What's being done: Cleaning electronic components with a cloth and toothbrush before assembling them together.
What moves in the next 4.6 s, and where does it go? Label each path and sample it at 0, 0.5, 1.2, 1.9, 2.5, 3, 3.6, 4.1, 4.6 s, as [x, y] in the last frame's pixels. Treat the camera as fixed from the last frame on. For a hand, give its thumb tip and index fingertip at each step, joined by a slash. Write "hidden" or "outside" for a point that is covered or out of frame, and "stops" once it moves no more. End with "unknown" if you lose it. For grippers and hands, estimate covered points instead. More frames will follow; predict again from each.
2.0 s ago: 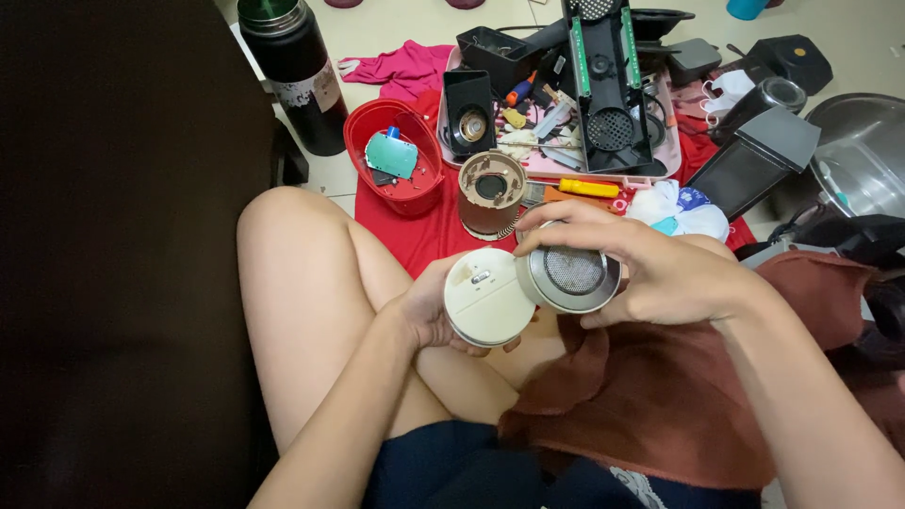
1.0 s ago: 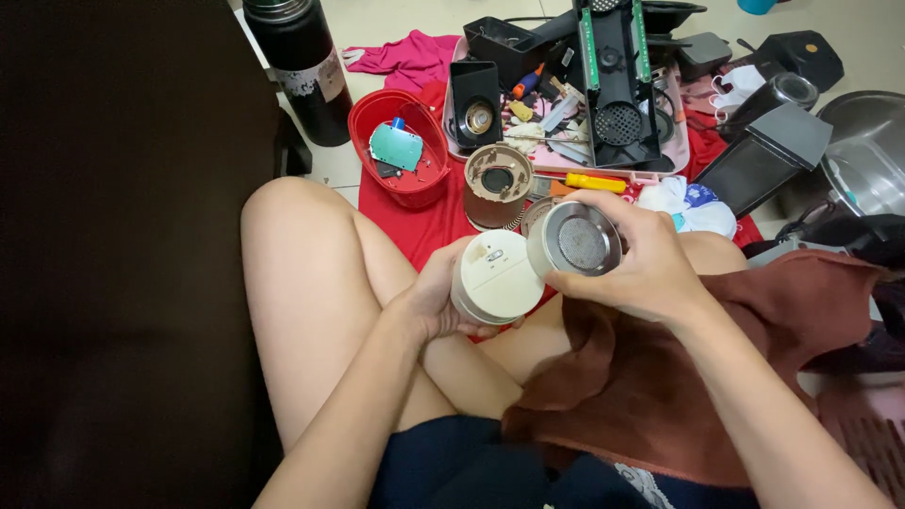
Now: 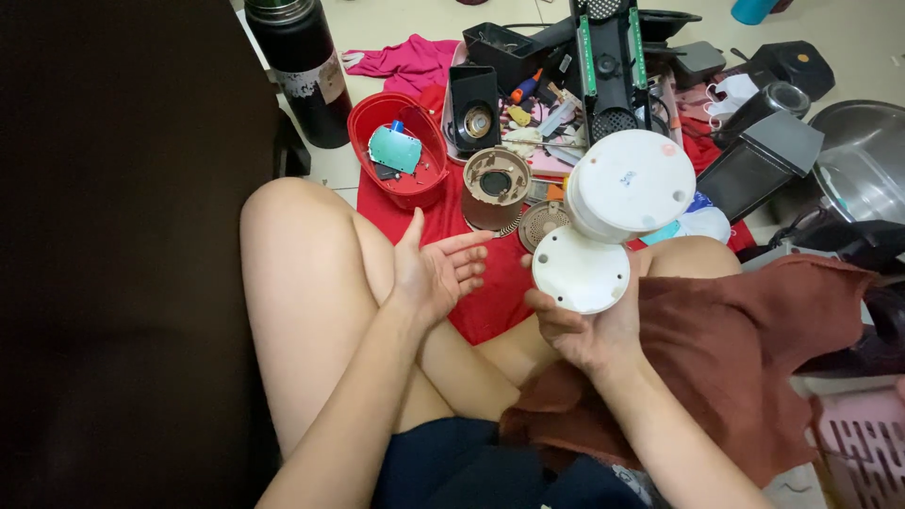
white folding device with round sections: [608, 221] [600, 211] [553, 241] [499, 244] [544, 246] [585, 263] [573, 261] [600, 319] [558, 292]
brown cloth: [700, 365] [700, 365] [700, 365] [688, 364] [718, 351] [722, 347] [736, 351] [734, 347] [688, 355]
left hand: [412, 207]/[487, 233] [414, 208]/[488, 236] [437, 195]/[523, 213] [439, 170]/[487, 175] [577, 204]/[544, 221] [601, 199]/[579, 208] [636, 221]/[585, 235] [667, 321]/[624, 278] [586, 289]/[561, 256]
right hand: [630, 235]/[550, 254] [620, 224]/[532, 248] [585, 229]/[514, 275] [546, 323]/[579, 333] [555, 311]/[574, 336] [623, 257]/[609, 267] [636, 265]/[642, 278] [643, 254]/[628, 236] [632, 247]/[631, 264]

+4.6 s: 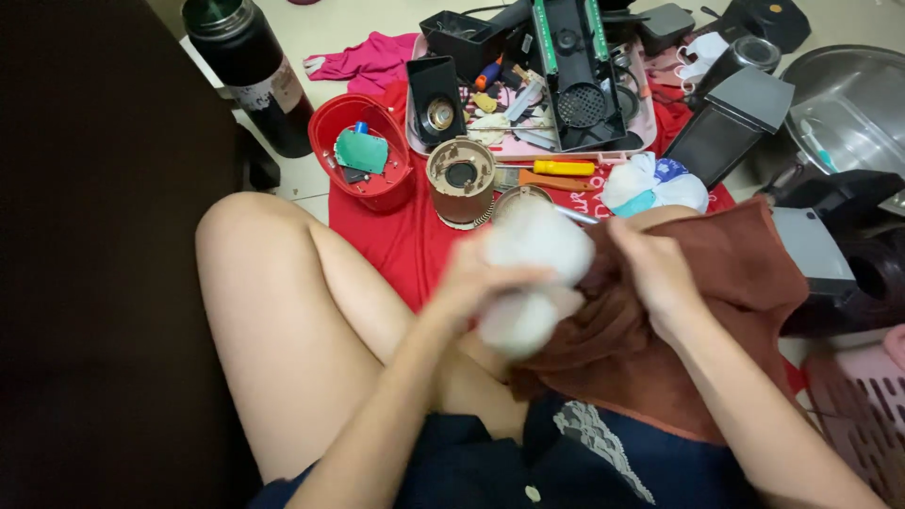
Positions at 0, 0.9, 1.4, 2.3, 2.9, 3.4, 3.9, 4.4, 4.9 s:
white folding device with round sections: [532, 276] [503, 241] [426, 281] stops
brown cloth: [665, 325] [650, 320] [650, 320] [650, 320] [650, 320] [650, 320] [650, 320] [650, 320] [681, 275]
white and teal toothbrush: [820, 153] [820, 153] [820, 153] [793, 146] [830, 148] [852, 143] [880, 113] [803, 106] [631, 90]
left hand: [547, 272]/[524, 240] [530, 255]/[475, 211] [600, 227]/[591, 202] [671, 226]/[659, 226] [670, 225]/[660, 227] [674, 224]/[663, 225] [676, 226]/[663, 228] [669, 227]/[660, 232] [628, 257]/[614, 206]
right hand: [595, 222]/[601, 239] [585, 229]/[586, 222] [701, 166]/[700, 167] [792, 193]/[816, 200] [844, 205]/[842, 208] [857, 189]/[884, 205] [878, 170]/[877, 168] [876, 166]/[893, 171] [617, 163]/[634, 177]

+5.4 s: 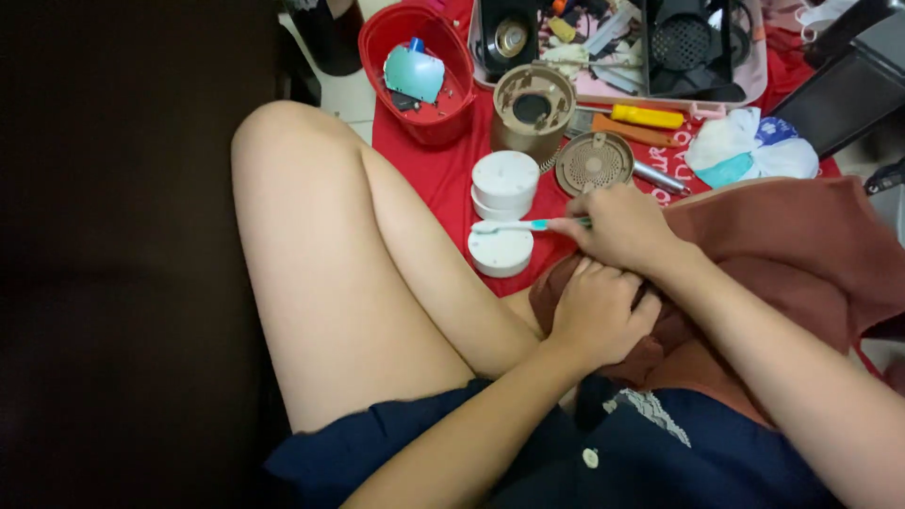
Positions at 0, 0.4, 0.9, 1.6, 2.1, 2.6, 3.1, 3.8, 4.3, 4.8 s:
white folding device with round sections: [502, 212] [502, 212] [504, 233] [510, 240] stops
brown cloth: [714, 304] [687, 316] stops
white and teal toothbrush: [537, 225] [574, 217] [570, 245] [576, 233] [568, 274] [551, 240] [585, 233] [573, 257] [573, 257] [533, 257]
left hand: [657, 295]/[641, 291] [608, 297]/[621, 276] [501, 231]/[468, 200] [513, 221]/[473, 199] [511, 217]/[475, 196] [514, 219]/[478, 194] [513, 224]/[478, 193] [505, 233]/[482, 191] [502, 231]/[483, 189] [514, 228]/[483, 192]
right hand: [557, 228]/[573, 228] [597, 217]/[606, 212] [586, 251]/[590, 237] [594, 235]/[608, 228] [568, 279]/[603, 258] [567, 253]/[591, 232] [592, 231]/[616, 232] [568, 267]/[586, 253] [578, 259]/[595, 243] [549, 259]/[562, 250]

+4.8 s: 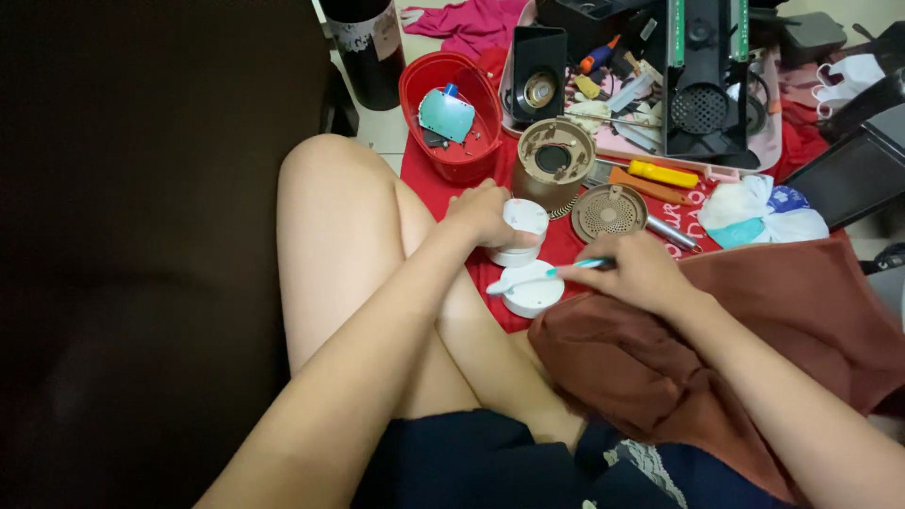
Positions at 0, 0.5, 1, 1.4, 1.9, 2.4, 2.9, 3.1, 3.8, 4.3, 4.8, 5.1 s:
white folding device with round sections: [526, 259] [534, 256] [545, 254] [540, 250] [532, 255] [548, 229] [552, 224] [550, 226] [571, 222] [572, 220] [574, 227] [582, 226]
white and teal toothbrush: [552, 274] [553, 276] [604, 266] [619, 234] [634, 195] [596, 169] [601, 167] [595, 167] [645, 146] [638, 149] [696, 149] [727, 145]
left hand: [534, 244]/[508, 205] [542, 236]/[507, 205] [547, 243]/[512, 206] [541, 234]/[504, 214] [522, 257]/[513, 206] [532, 231]/[502, 202] [544, 220]/[499, 199] [540, 210]/[492, 201] [549, 227]/[517, 206] [553, 207]/[513, 201] [529, 169]/[495, 163] [548, 228]/[545, 161]
right hand: [567, 279]/[579, 272] [567, 279]/[578, 269] [608, 273]/[625, 266] [647, 212]/[668, 240] [600, 230]/[608, 242] [552, 274]/[613, 228] [560, 270]/[624, 223] [555, 268]/[620, 227] [581, 264]/[648, 217] [580, 262]/[648, 220] [601, 266]/[677, 225] [611, 263]/[694, 225]

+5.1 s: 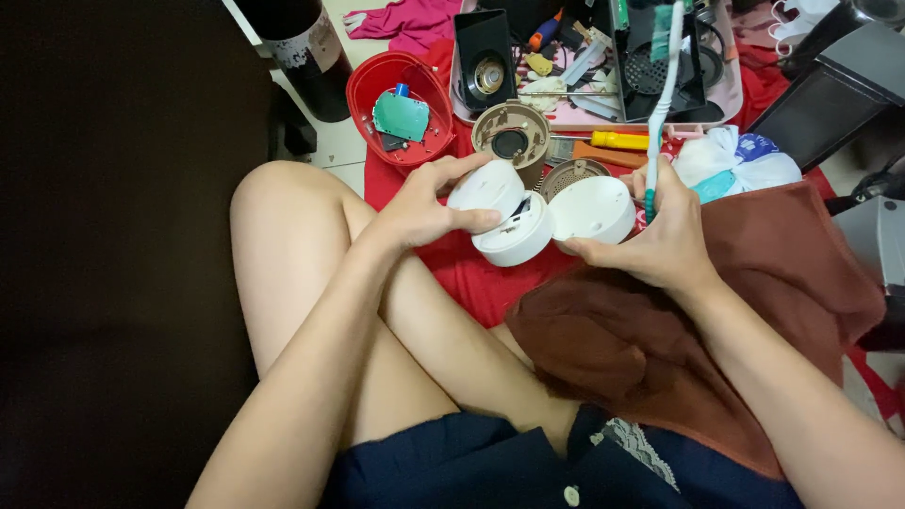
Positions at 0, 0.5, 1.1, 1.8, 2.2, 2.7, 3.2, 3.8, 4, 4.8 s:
white folding device with round sections: [534, 215] [506, 193] [488, 206] [469, 228] [472, 228] [479, 234] [479, 234] [482, 233] [487, 230] [477, 238]
white and teal toothbrush: [660, 116] [643, 125] [554, 160] [512, 247] [504, 230] [518, 224] [527, 238] [533, 225] [519, 229] [569, 213]
left hand: [500, 223]/[491, 155] [481, 170]/[435, 174] [468, 173]/[413, 180] [429, 220]/[405, 188] [426, 219]/[406, 194] [429, 214]/[415, 195] [431, 221]/[415, 194] [433, 218]/[418, 193] [443, 219]/[422, 195] [463, 204]/[415, 189]
right hand: [569, 248]/[643, 199] [551, 227]/[628, 203] [528, 254]/[588, 218] [539, 246]/[544, 252] [526, 233]/[539, 237] [541, 225]/[553, 227] [551, 237]/[558, 243] [556, 230]/[567, 237] [539, 236]/[549, 248] [592, 225]/[593, 235]

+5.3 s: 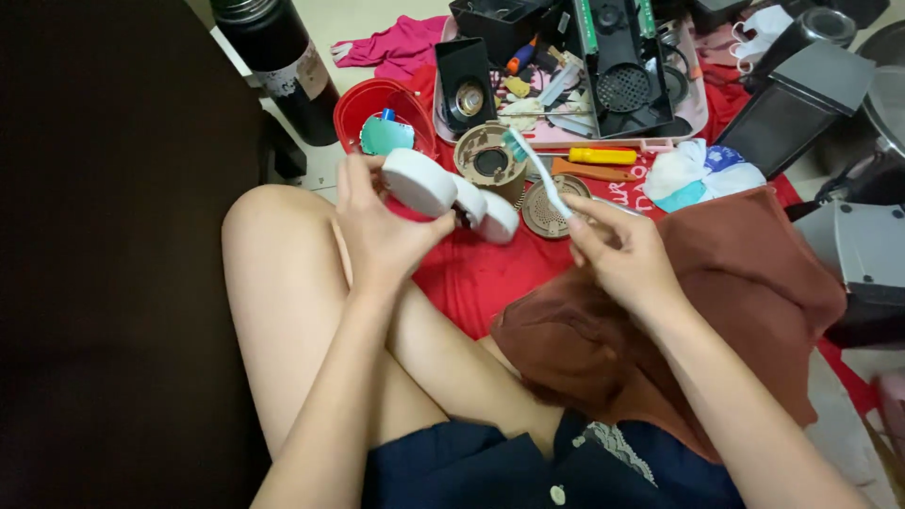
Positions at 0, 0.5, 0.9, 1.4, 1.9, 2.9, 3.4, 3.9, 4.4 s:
white folding device with round sections: [452, 198] [441, 208] [448, 212] [448, 229] [460, 235] [454, 213] [453, 214] [424, 236] [414, 242]
white and teal toothbrush: [549, 184] [478, 219] [483, 224] [474, 218] [492, 216] [484, 178] [506, 190] [516, 235] [515, 281]
left hand: [446, 214]/[392, 167] [445, 236]/[385, 187] [454, 242]/[392, 193] [446, 260]/[400, 198] [452, 268]/[425, 200] [473, 223]/[403, 148] [469, 223]/[402, 149] [423, 253]/[379, 181] [407, 258]/[366, 190]
right hand: [576, 224]/[561, 198] [513, 250]/[490, 219] [512, 256]/[498, 226] [521, 236]/[480, 221] [538, 240]/[501, 220] [542, 201]/[506, 191] [554, 213]/[524, 202] [537, 252]/[532, 236] [549, 299]/[530, 289]

